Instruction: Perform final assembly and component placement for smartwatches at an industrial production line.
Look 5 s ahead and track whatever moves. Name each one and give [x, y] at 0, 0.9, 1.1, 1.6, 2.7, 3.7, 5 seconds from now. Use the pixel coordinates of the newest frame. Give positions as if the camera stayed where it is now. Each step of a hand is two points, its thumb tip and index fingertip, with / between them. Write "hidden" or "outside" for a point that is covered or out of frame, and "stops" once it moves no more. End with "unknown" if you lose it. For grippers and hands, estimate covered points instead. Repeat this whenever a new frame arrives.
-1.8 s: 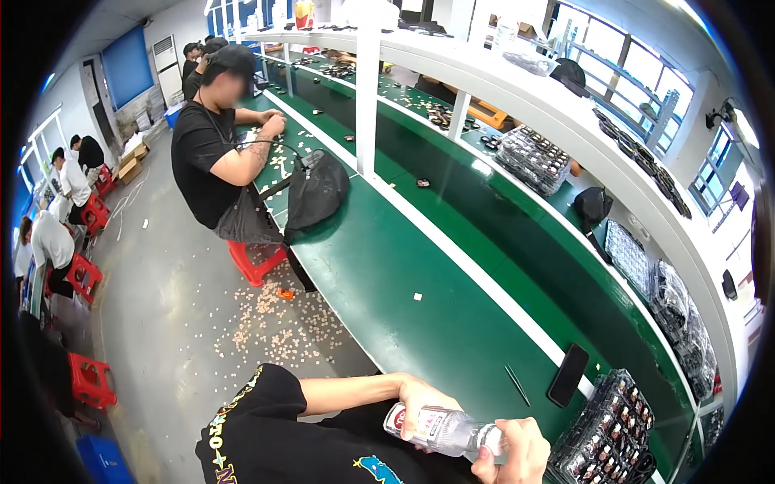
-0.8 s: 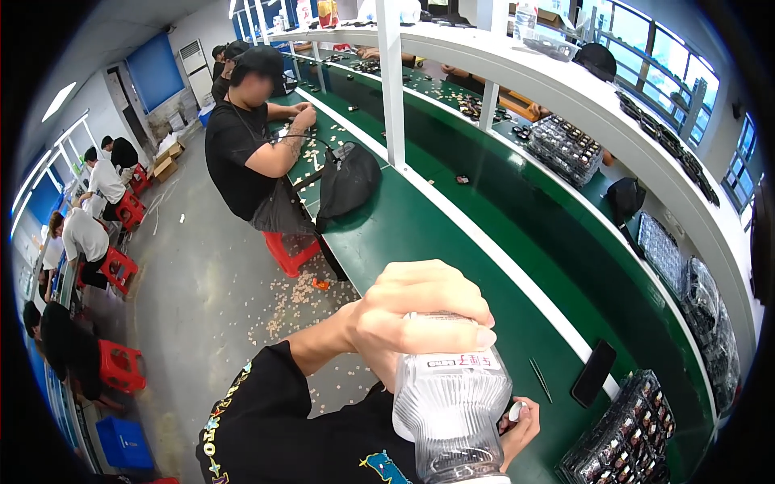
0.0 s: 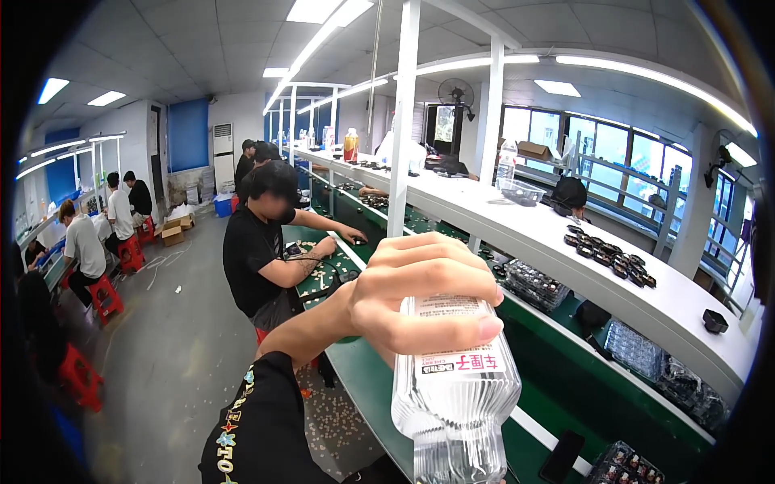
clear plastic bottle: [453, 378] [441, 418] [430, 438] [431, 477] outside [655, 292] [702, 281]
white bottle cap: hidden outside outside [492, 479] outside hidden hidden
left hand: [482, 355]/[493, 329] [458, 405]/[470, 359] [439, 434]/[459, 381] [409, 480]/[454, 449] outside [694, 264]/[679, 213] [464, 372]/[462, 349]
right hand: [491, 480]/[482, 477] outside/[485, 481] outside outside/[501, 463] outside [502, 476]/[520, 465] [516, 457]/[516, 457]

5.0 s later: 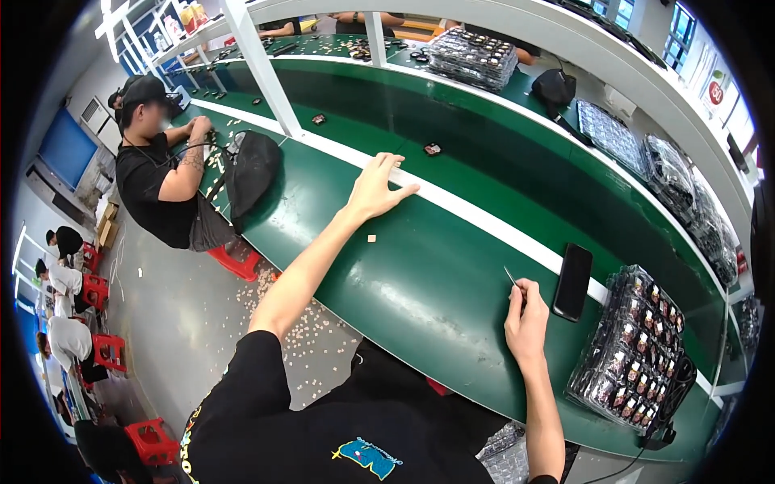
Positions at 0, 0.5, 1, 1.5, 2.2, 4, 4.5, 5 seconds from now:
metal tweezers: [515, 283] [529, 274] [522, 277] [520, 287] [503, 303] [500, 304] [504, 301] [509, 288]
open smartwatch case with red circuit board: [432, 150] [465, 182] [479, 254] [476, 262] [479, 286] [474, 289] [473, 288] [465, 280]
left hand: [415, 188]/[402, 159] [457, 189]/[466, 170] [466, 274]/[485, 240] [460, 276]/[481, 255] [459, 303]/[482, 279] [455, 309]/[476, 281] [452, 305]/[477, 275] [453, 288]/[468, 266]
right hand: [518, 288]/[518, 287] [528, 280]/[526, 280] [521, 279]/[519, 278] [520, 291]/[516, 290] [500, 305]/[503, 304] [497, 307]/[496, 297] [502, 304]/[500, 295] [506, 287]/[506, 282]

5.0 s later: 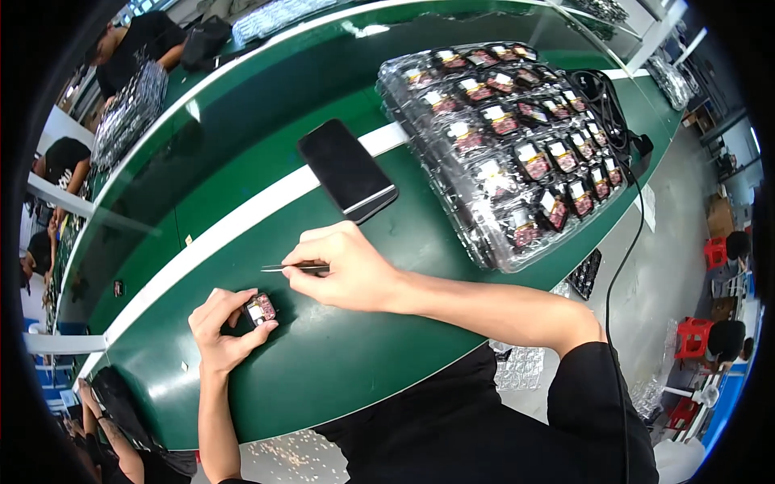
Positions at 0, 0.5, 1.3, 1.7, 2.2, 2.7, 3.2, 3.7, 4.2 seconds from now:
metal tweezers: [294, 267] [294, 266] [308, 258] [317, 244] [312, 232] [308, 261] [309, 291] [308, 289] [300, 292]
open smartwatch case with red circuit board: [259, 311] [415, 89] [427, 67] stops
open smartwatch case with red circuit board: [119, 288] [119, 288] [119, 288] [127, 275] [229, 320] [250, 303] [268, 310] stops
left hand: [270, 322]/[251, 293] [415, 111]/[411, 74] [216, 198]/[203, 172] [145, 257]/[131, 257] [270, 312]/[259, 259] [276, 318]/[260, 281] [286, 339]/[271, 289] [286, 338]/[264, 289] [279, 341]/[263, 292]
right hand: [290, 271]/[287, 265] [291, 269]/[289, 264] [306, 262]/[303, 255] [316, 245]/[318, 242] [320, 236]/[316, 234] [313, 265]/[307, 257] [308, 291]/[297, 287] [313, 289]/[296, 281] [304, 291]/[290, 287]

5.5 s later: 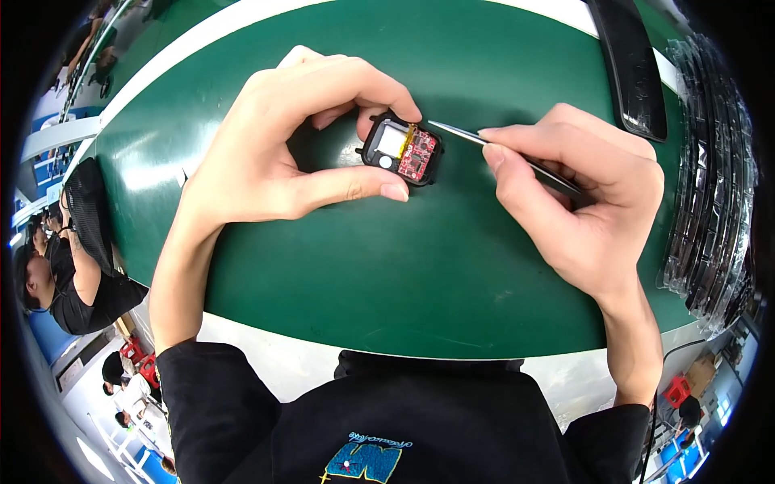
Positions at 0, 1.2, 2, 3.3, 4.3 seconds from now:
metal tweezers: [503, 155] [470, 113] [509, 116] [557, 83] [533, 147]
open smartwatch case with red circuit board: [97, 100] [97, 100] [97, 100] [443, 101] [431, 132]
right hand: [508, 154]/[492, 140] [475, 117]/[460, 104] [507, 119]/[498, 109] [560, 82]/[544, 74] [528, 150]/[525, 141]

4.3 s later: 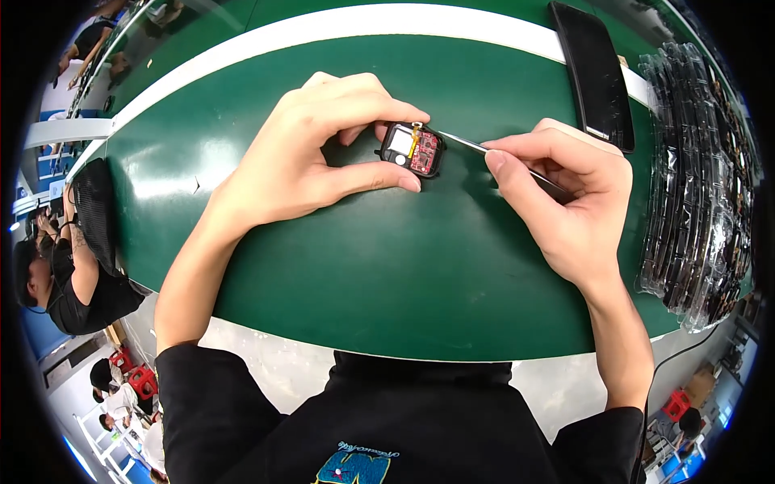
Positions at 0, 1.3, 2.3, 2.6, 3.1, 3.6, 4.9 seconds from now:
metal tweezers: [499, 159] [485, 163] [473, 164] [471, 165] [482, 171] [485, 178] [481, 187]
open smartwatch case with red circuit board: [412, 149] [414, 150] [407, 158] [408, 158] [399, 167] stops
left hand: [395, 190]/[423, 120] [385, 187]/[403, 118] [390, 204]/[412, 123] [387, 206]/[408, 127] [368, 219]/[391, 131] [380, 220]/[401, 139] [384, 215]/[401, 143]
right hand: [495, 161]/[492, 154] [483, 162]/[470, 138] [483, 170]/[470, 147] [479, 167]/[467, 147] [488, 176]/[472, 160] [485, 177]/[468, 161] [481, 183]/[466, 165]

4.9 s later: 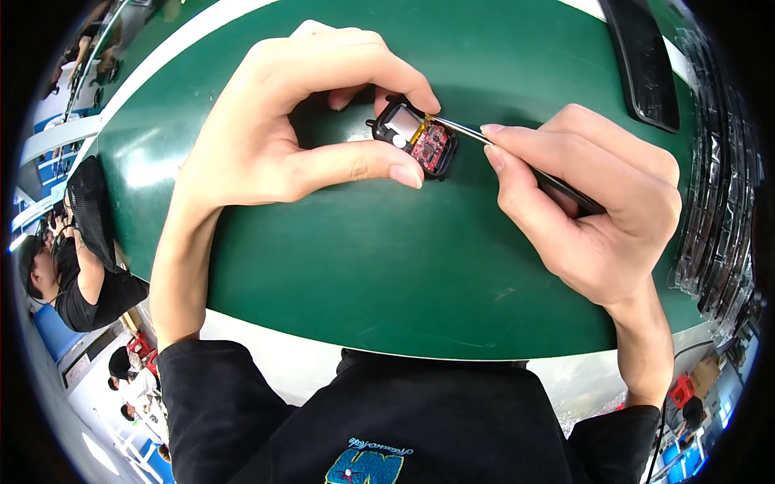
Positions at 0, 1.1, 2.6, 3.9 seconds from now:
metal tweezers: [515, 161] [512, 78] [533, 101] [518, 99]
open smartwatch case with red circuit board: [415, 138] [369, 1] hidden hidden
open smartwatch case with red circuit board: hidden hidden [142, 48] [376, 150]
left hand: [393, 194]/[412, 105] [373, 48]/outside [151, 38]/[127, 45] [388, 196]/[431, 94]
right hand: [513, 155]/[497, 133] [511, 81]/[500, 71] [528, 96]/[528, 83] [524, 112]/[518, 93]

